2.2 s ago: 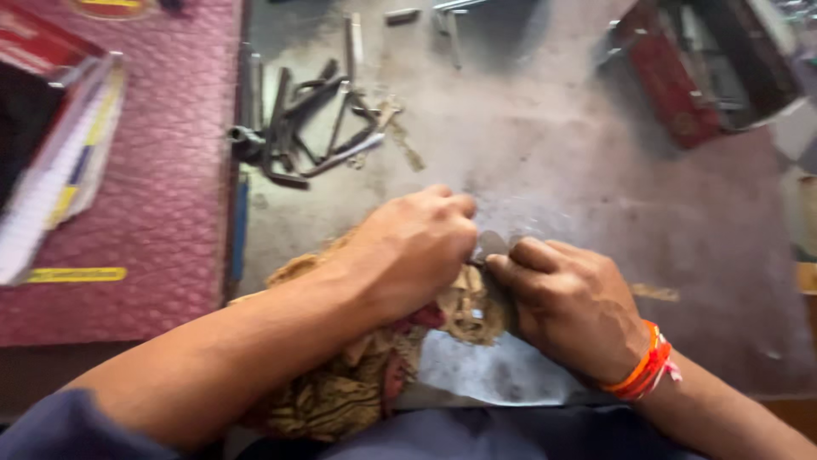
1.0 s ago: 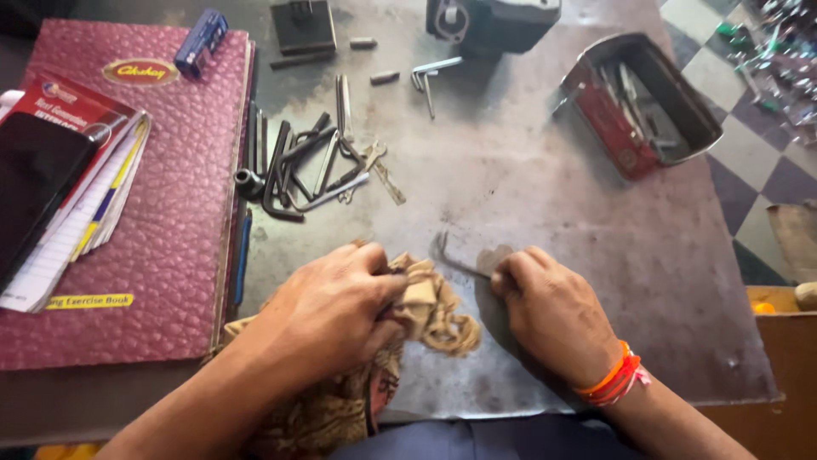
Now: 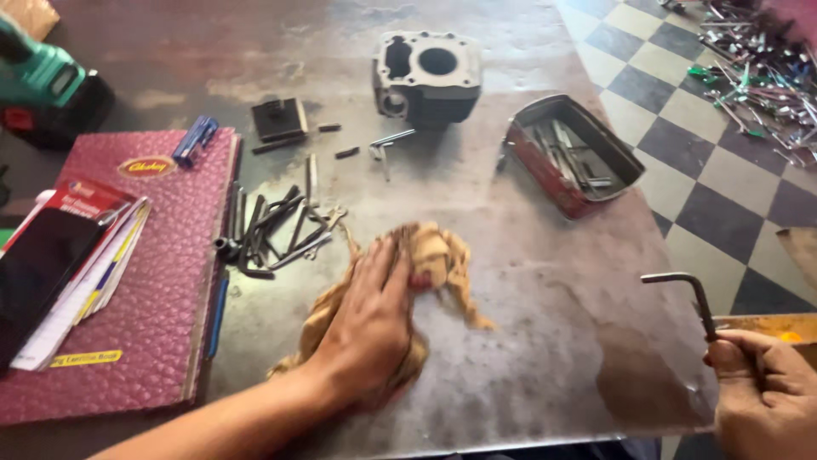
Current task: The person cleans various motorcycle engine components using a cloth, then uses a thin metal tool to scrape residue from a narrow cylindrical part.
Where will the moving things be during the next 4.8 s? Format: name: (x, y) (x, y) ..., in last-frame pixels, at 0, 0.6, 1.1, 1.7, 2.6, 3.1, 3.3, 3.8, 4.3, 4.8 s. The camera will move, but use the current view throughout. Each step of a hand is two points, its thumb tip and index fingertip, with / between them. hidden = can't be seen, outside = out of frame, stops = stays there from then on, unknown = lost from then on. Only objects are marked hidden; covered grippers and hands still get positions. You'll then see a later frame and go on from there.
tan patterned cloth rag: (402, 300) (671, 333) (592, 262) (562, 293) (390, 384) (354, 369) stops
dark hex key: (697, 291) hidden hidden outside hidden hidden hidden hidden hidden hidden
silver hex key: (301, 250) (301, 250) (301, 250) (301, 250) (301, 250) (301, 250) (320, 228) (398, 251) (441, 248) hidden
left hand: (394, 301)/(397, 249) (694, 331)/(705, 315) (571, 240)/(600, 215) (604, 281)/(615, 276) (335, 410)/(364, 384) (300, 246)/(296, 242) (298, 224)/(299, 228) (367, 261)/(370, 254) (374, 263)/(362, 236) (305, 241)/(289, 223)
right hand: (719, 342)/(718, 343) (807, 389)/(796, 384) unknown

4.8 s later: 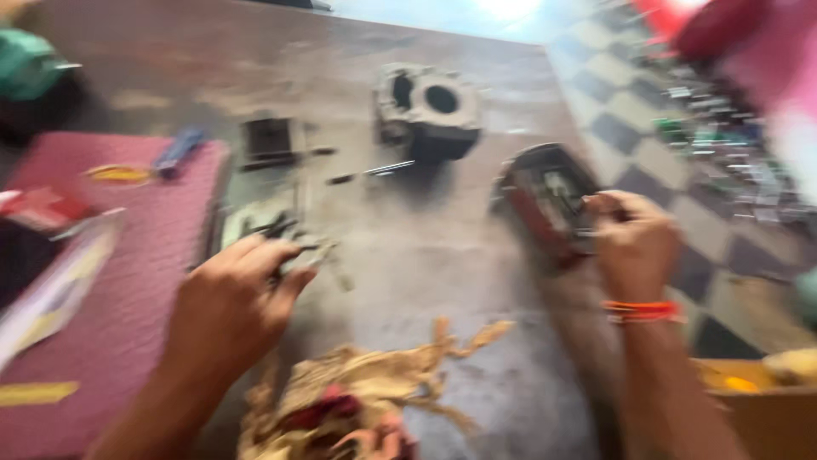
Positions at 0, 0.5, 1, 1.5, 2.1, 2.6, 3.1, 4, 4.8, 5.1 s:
small silver spanner: (333, 248) (332, 249) (342, 255) (418, 311) (416, 310) (418, 316) (582, 206) hidden hidden hidden
pointed steel screwdriver bit: (286, 249) (286, 249) (286, 249) (286, 249) (286, 249) (286, 249) (278, 242) (377, 290) (369, 281) (369, 281)
left hand: (310, 274)/(294, 253) (315, 277)/(306, 281) (318, 275)/(304, 275) (382, 325)/(380, 334) (378, 308)/(380, 325) (379, 310)/(378, 328) (286, 263)/(272, 268) (371, 316)/(359, 308) (374, 309)/(369, 314) (371, 311)/(368, 315)
right hand: (600, 198)/(605, 194) (469, 275)/(478, 258) (456, 286)/(463, 268) (453, 308)/(443, 286) (450, 307)/(443, 291) (451, 321)/(444, 309) (595, 223)/(592, 227) (457, 298)/(441, 252) (421, 292)/(417, 280) (419, 290)/(411, 278)

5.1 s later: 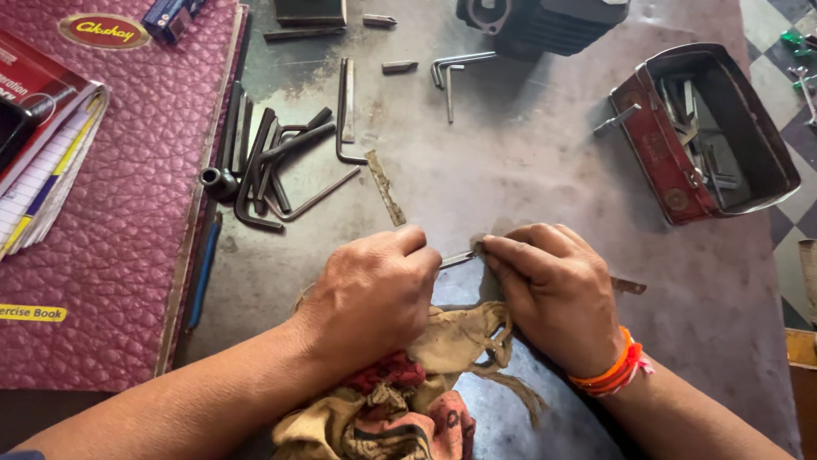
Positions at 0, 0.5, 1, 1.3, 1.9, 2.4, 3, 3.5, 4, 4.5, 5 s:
left hand: (424, 274)/(420, 278) (416, 286)/(425, 273) (413, 289)/(425, 273) (414, 294)/(425, 278) (450, 279)/(430, 281) (453, 282)/(431, 284) (452, 280)/(431, 285) (444, 294)/(429, 294) (442, 296)/(429, 294) (428, 295)/(426, 287) (425, 295)/(429, 280)
right hand: (491, 257)/(484, 240) (499, 263)/(484, 242) (504, 270)/(482, 242) (503, 268)/(484, 240) (489, 258)/(480, 241) (489, 256)/(486, 242) (493, 256)/(489, 243) (486, 260)/(485, 246) (491, 253)/(491, 238) (491, 254)/(491, 243) (482, 256)/(479, 241)

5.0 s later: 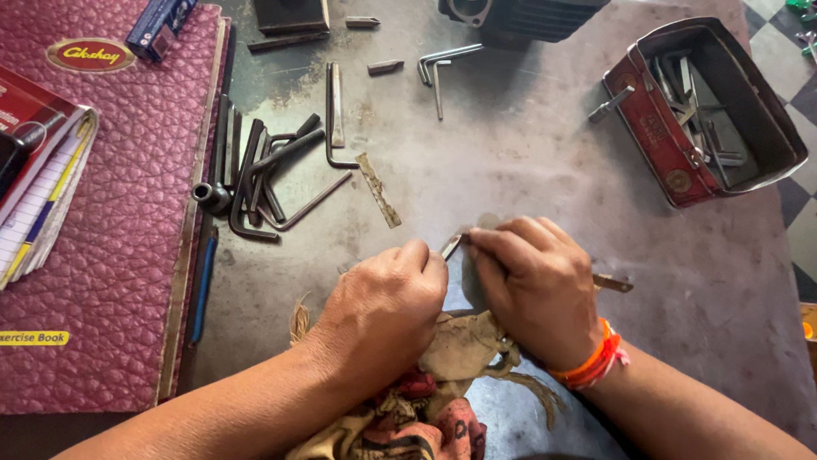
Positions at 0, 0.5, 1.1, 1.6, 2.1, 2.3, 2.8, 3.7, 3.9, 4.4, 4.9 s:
right hand: (476, 253)/(471, 238) (483, 238)/(484, 230) (480, 248)/(479, 237) (471, 253)/(470, 242) (471, 253)/(463, 237) (474, 243)/(469, 230) (471, 247)/(467, 235) (482, 238)/(481, 226) (480, 236)/(479, 227) (477, 244)/(473, 229) (489, 237)/(480, 221)

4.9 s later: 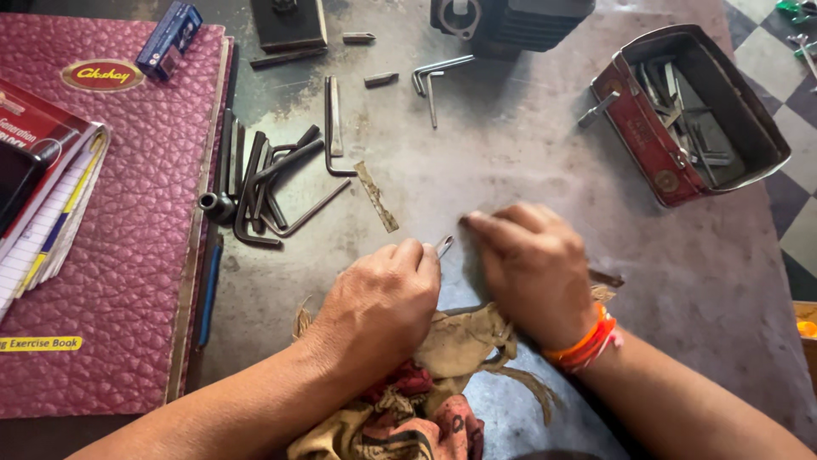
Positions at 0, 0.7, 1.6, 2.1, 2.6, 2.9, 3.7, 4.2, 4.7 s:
thin hacksaw blade scraper: (543, 252) (539, 265) (553, 258) (553, 256) (552, 287) (548, 284) (579, 293) (625, 288) (587, 280)
pointed steel screwdriver bit: (443, 248) (442, 247) (438, 253) (424, 256) (668, 123) hidden hidden hidden hidden
flat-tipped steel screwdriver bit: (336, 116) (336, 116) (336, 116) (336, 116) (336, 116) hidden hidden (385, 107) (471, 274)
left hand: (421, 289)/(421, 276) (413, 274)/(422, 267) (431, 264)/(431, 255) (410, 262)/(413, 250) (679, 126)/(641, 153) (629, 51)/(622, 16) (344, 116)/(334, 106) (368, 129)/(363, 131) (452, 286)/(446, 275)
right hand: (479, 237)/(469, 222) (473, 246)/(466, 229) (475, 240)/(473, 230) (485, 233)/(477, 221) (465, 295)/(460, 278) (472, 296)/(464, 272) (497, 289)/(485, 267) (533, 266)/(538, 244) (509, 285)/(505, 268)

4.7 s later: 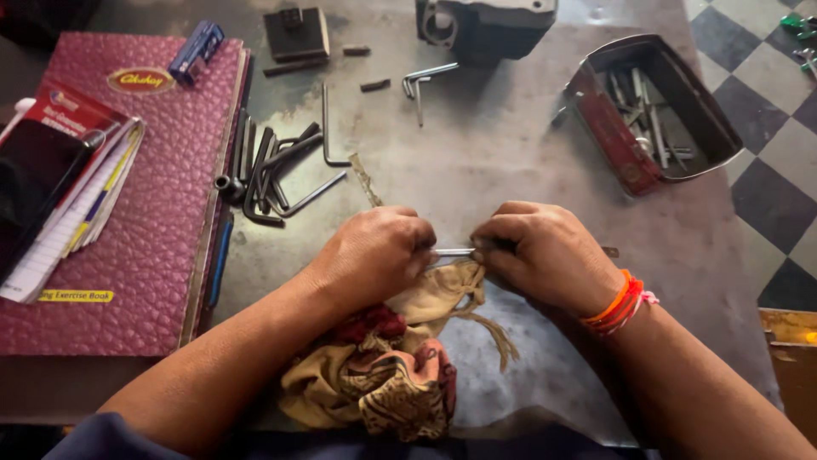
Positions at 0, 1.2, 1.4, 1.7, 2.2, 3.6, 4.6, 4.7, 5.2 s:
tan patterned cloth rag: (383, 364) (383, 364) (383, 364) (383, 364) (383, 364) (377, 364) (413, 343) (379, 339) (379, 339)
thin hacksaw blade scraper: (549, 248) (495, 244) (493, 242) (481, 254) (466, 269) (457, 267) hidden hidden hidden
flat-tipped steel screwdriver bit: (453, 252) (437, 240) (433, 240) (433, 240) (434, 241) (420, 232) hidden hidden hidden
left hand: (430, 257)/(426, 250) (407, 295)/(428, 244) (405, 306)/(430, 248) (407, 297)/(423, 249) (409, 303)/(424, 251) (413, 303)/(397, 295) (415, 313)/(417, 304) (389, 251)/(391, 249) (341, 164)/(343, 167)
right hand: (478, 254)/(476, 240) (466, 254)/(476, 234) (465, 246)/(466, 228) (456, 258)/(452, 246) (446, 271)/(441, 257) (444, 278)/(443, 263) (656, 131)/(664, 118) (651, 127)/(654, 119) (536, 195)/(551, 181)

